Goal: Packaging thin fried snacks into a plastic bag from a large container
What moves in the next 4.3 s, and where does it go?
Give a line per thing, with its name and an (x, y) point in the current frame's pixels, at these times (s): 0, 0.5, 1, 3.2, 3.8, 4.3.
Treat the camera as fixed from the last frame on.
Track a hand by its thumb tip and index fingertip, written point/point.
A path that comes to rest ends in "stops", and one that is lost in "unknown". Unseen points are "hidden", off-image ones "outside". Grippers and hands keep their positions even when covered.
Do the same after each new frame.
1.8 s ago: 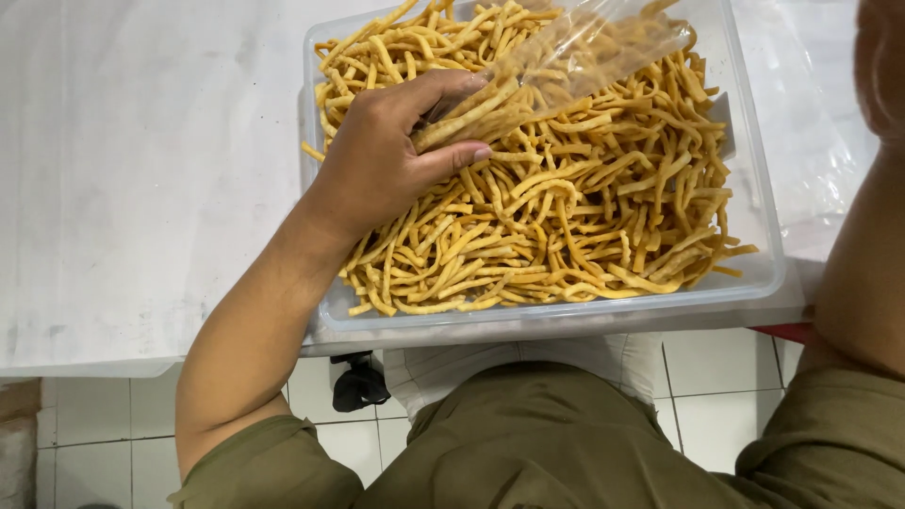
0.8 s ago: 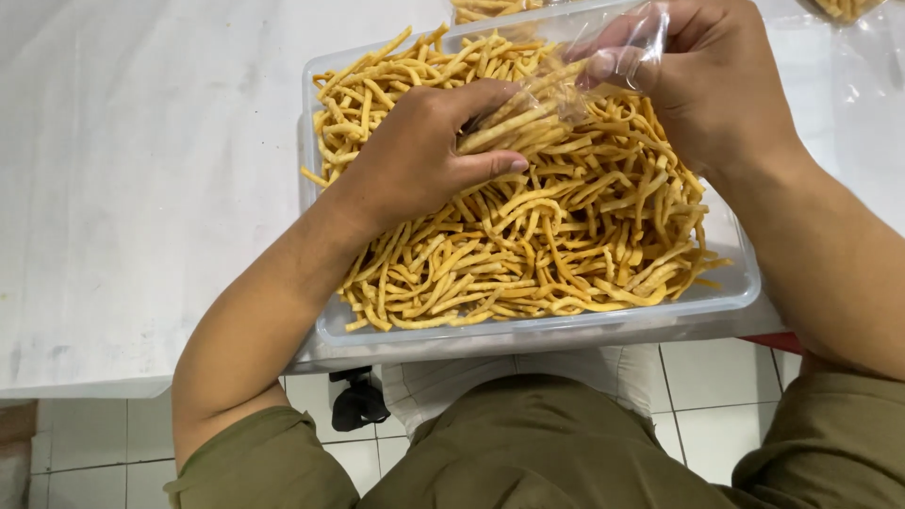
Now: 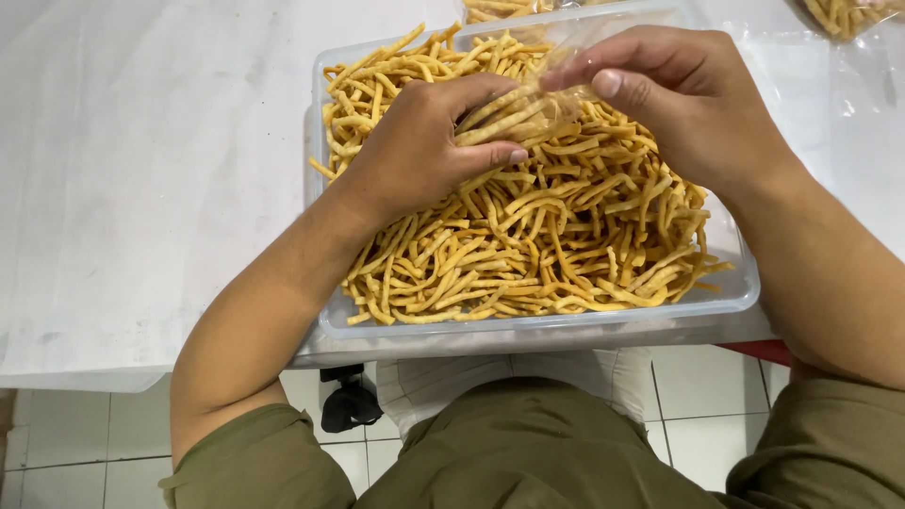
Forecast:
clear plastic bag of snack sticks: (537, 99) (526, 70) (479, 51) (551, 88) (548, 96) (544, 92)
thin yellow snack stick: hidden hidden hidden (618, 38) (541, 91) hidden
left hand: (528, 160)/(525, 80) (513, 131)/(499, 68) (496, 86)/(479, 50) (510, 142)/(505, 79) (525, 157)/(525, 101) (524, 148)/(520, 89)
right hand: (593, 73)/(572, 72) (711, 13)/outside (570, 217)/(540, 209) (656, 52)/(647, 15) (580, 95)/(587, 71) (632, 80)/(583, 74)

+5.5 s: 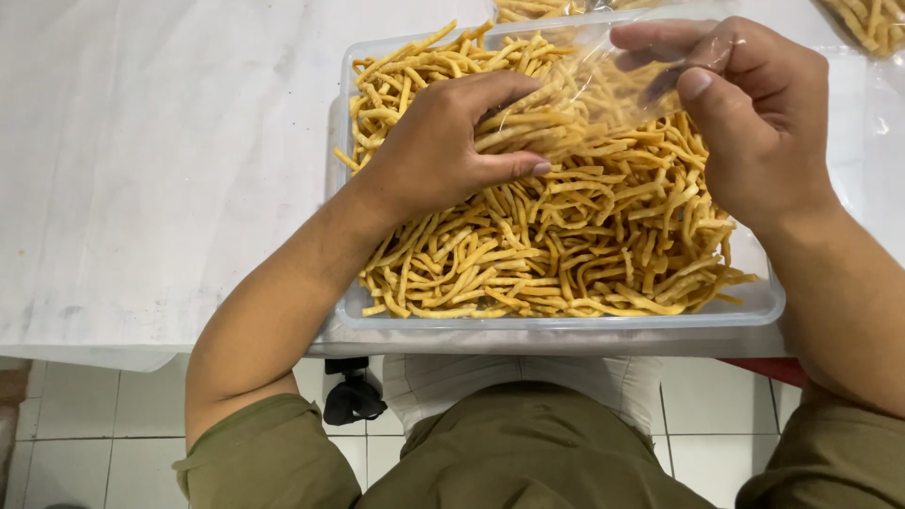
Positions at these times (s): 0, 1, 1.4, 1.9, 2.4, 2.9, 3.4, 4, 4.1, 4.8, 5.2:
clear plastic bag of snack sticks: (583, 96) (538, 55) (539, 61) (536, 59) (540, 63) (538, 63) (575, 71) (604, 92) (600, 100) (585, 93) (582, 95)
thin yellow snack stick: hidden hidden hidden hidden hidden (579, 126) (593, 103) (610, 73) (587, 96) (557, 90) (547, 98)
left hand: (546, 171)/(545, 90) (533, 102)/(519, 42) (533, 104)/(521, 44) (529, 104)/(519, 46) (529, 109)/(515, 51) (529, 106)/(516, 49) (539, 126)/(531, 64) (548, 155)/(546, 97) (549, 162)/(553, 101) (552, 154)/(550, 90) (551, 155)/(549, 90)
right hand: (683, 67)/(689, 101) (586, 183)/(551, 158) (575, 191)/(545, 183) (576, 240)/(533, 215) (520, 260)/(527, 246) (636, 95)/(631, 107) (743, 29)/(733, 14) (676, 54)/(660, 58) (654, 76)/(640, 83) (607, 86)/(599, 66) (615, 97)/(594, 69)

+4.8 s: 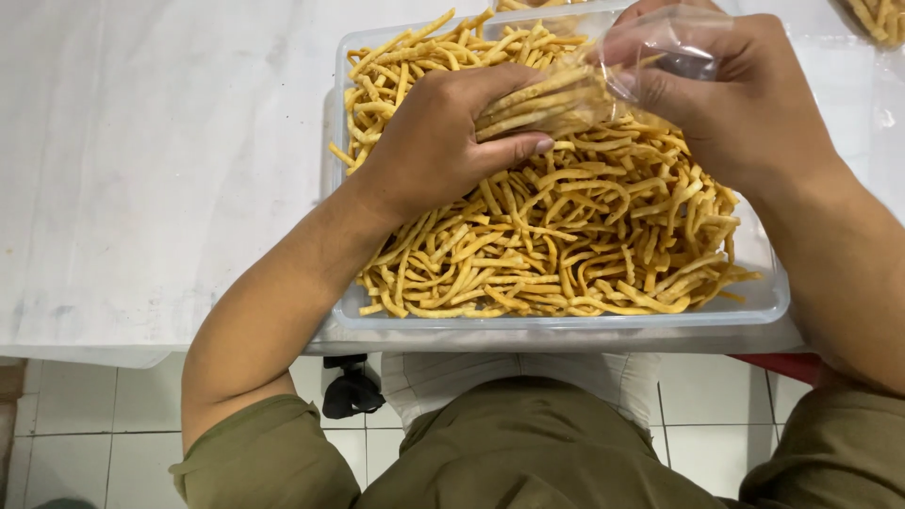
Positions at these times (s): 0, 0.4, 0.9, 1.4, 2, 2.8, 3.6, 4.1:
clear plastic bag of snack sticks: (587, 85) (584, 87) (583, 82) (577, 74) (576, 70) (574, 74) (577, 69) (583, 67)
left hand: (553, 149)/(550, 82) (552, 150)/(550, 82) (545, 140)/(540, 70) (543, 132)/(536, 69) (542, 129)/(531, 64) stops
right hand: (610, 78)/(601, 57) (618, 89)/(596, 60) (653, 79)/(623, 55) (846, 55)/outside (500, 280)/(492, 276) (506, 278)/(500, 277) unknown

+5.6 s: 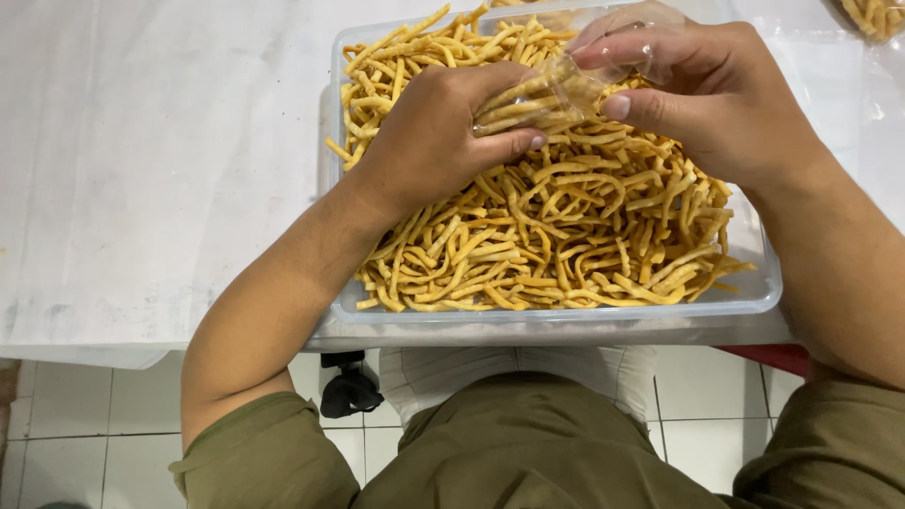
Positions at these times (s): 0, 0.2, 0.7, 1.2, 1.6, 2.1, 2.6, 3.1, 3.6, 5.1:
clear plastic bag of snack sticks: (559, 88) (559, 96) (564, 83) (552, 103) (550, 105) (578, 82) (566, 76) (549, 68) stops
left hand: (547, 143)/(550, 82) (551, 155)/(550, 89) (549, 119)/(524, 111) (554, 122)/(509, 114) (543, 118)/(519, 109) (552, 155)/(538, 101) (546, 142)/(531, 68) (542, 125)/(525, 73) stops
right hand: (600, 104)/(584, 61) (590, 119)/(566, 72) (620, 77)/(635, 77) (598, 114)/(609, 116) (599, 104)/(618, 109) (706, 24)/(676, 61) (702, 95)/(695, 103) (570, 267)/(559, 270) (586, 261)/(576, 258) (570, 300)/(568, 303)

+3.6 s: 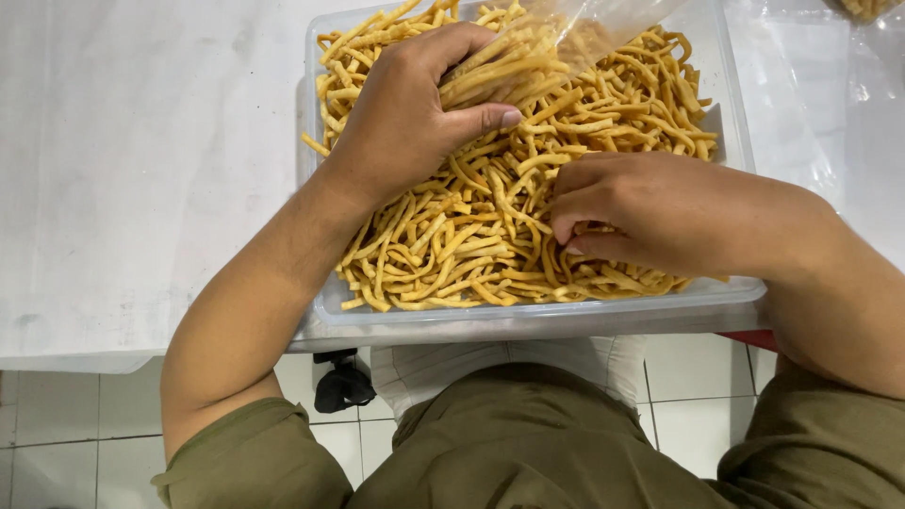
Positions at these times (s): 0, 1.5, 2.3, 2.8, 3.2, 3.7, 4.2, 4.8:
clear plastic bag of snack sticks: (534, 54) (533, 50) (545, 49) (569, 66) (569, 69) (548, 58) (557, 57) (549, 59)
thin yellow snack stick: hidden (553, 284) (579, 143) (596, 50) (576, 57) hidden hidden hidden
left hand: (528, 116)/(511, 57) (528, 112)/(512, 54) (532, 122)/(514, 58) (537, 139)/(526, 75) (536, 136)/(529, 77) (534, 123)/(521, 63) (531, 139)/(524, 53) (511, 108)/(511, 57)
right hand: (576, 253)/(565, 250) (559, 296)/(558, 298) unknown

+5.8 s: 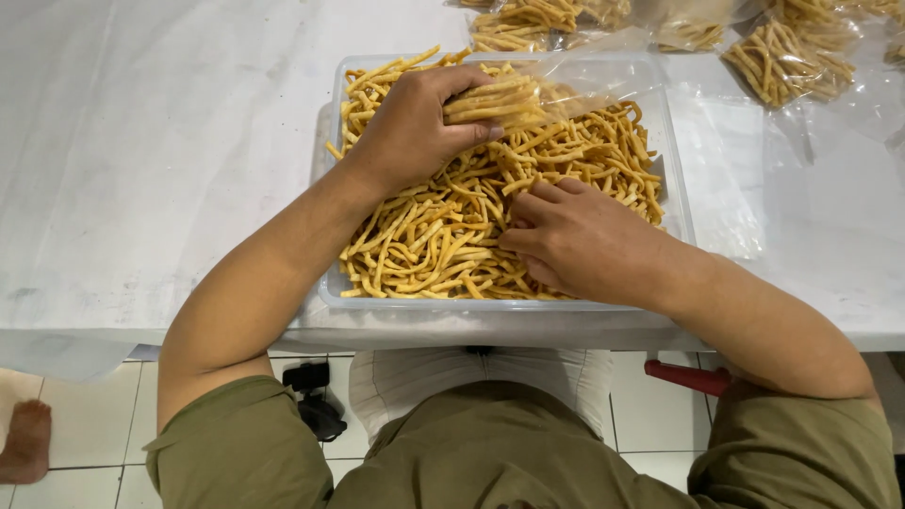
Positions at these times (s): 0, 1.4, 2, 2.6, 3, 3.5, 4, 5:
clear plastic bag of snack sticks: (532, 93) (534, 82) (544, 99) (549, 108) (545, 105) (554, 115) (553, 137) (554, 148)
curved yellow snack stick: hidden (693, 26) (607, 70) (571, 89) (576, 79) hidden hidden hidden
left hand: (506, 134)/(500, 93) (499, 120)/(494, 96) (511, 127)/(507, 102) (525, 134)/(520, 90) (523, 131)/(517, 87) (544, 144)/(523, 140) (567, 168)/(567, 143) (563, 171)/(560, 140)
right hand: (528, 261)/(508, 246) (767, 30)/(769, 54) (638, 62)/(650, 52) (602, 90)/(607, 75) (611, 90)/(628, 75) (592, 99)/(604, 90) (572, 116)/(558, 112) (580, 135)/(593, 140)

